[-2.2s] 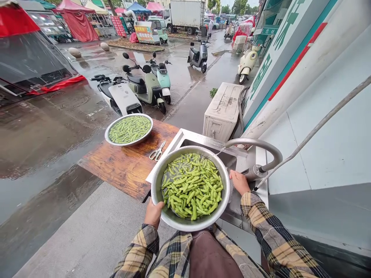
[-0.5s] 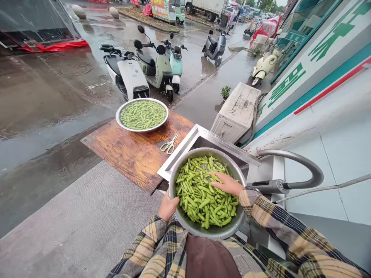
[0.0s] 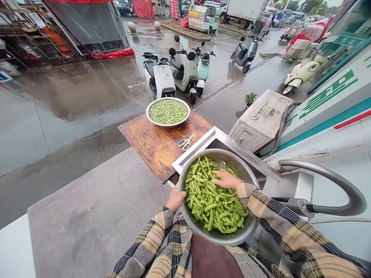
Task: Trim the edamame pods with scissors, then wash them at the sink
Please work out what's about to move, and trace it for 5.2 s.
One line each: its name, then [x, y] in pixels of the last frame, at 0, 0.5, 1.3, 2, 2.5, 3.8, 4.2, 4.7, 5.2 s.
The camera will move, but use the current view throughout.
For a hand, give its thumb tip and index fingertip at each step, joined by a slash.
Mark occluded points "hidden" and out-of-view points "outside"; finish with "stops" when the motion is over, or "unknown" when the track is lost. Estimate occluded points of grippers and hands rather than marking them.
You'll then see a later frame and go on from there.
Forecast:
right hand: [210, 183]/[210, 174] [220, 182]/[218, 174] [196, 193]/[197, 178] [199, 175]/[201, 165] [191, 190]/[194, 171] [200, 183]/[196, 168] [208, 219]/[198, 191] [219, 207]/[208, 189] [213, 190]/[206, 181]

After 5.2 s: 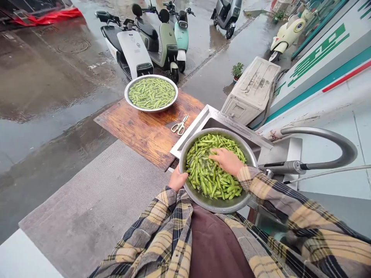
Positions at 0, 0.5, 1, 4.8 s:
deep steel basin of edamame pods: [218, 170] [220, 170] [218, 169] [212, 165]
right hand: [217, 169]/[209, 161] [208, 169]/[197, 160] [217, 185]/[203, 171] [220, 180]/[217, 161]

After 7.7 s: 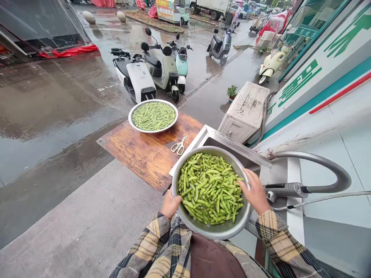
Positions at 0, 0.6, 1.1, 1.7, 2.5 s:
deep steel basin of edamame pods: [212, 192] [208, 193] [196, 161] [203, 134] [205, 129]
right hand: [238, 183]/[240, 171] [235, 206]/[236, 207] [221, 170]/[222, 171] [224, 139]/[224, 140] [226, 137]/[225, 137]

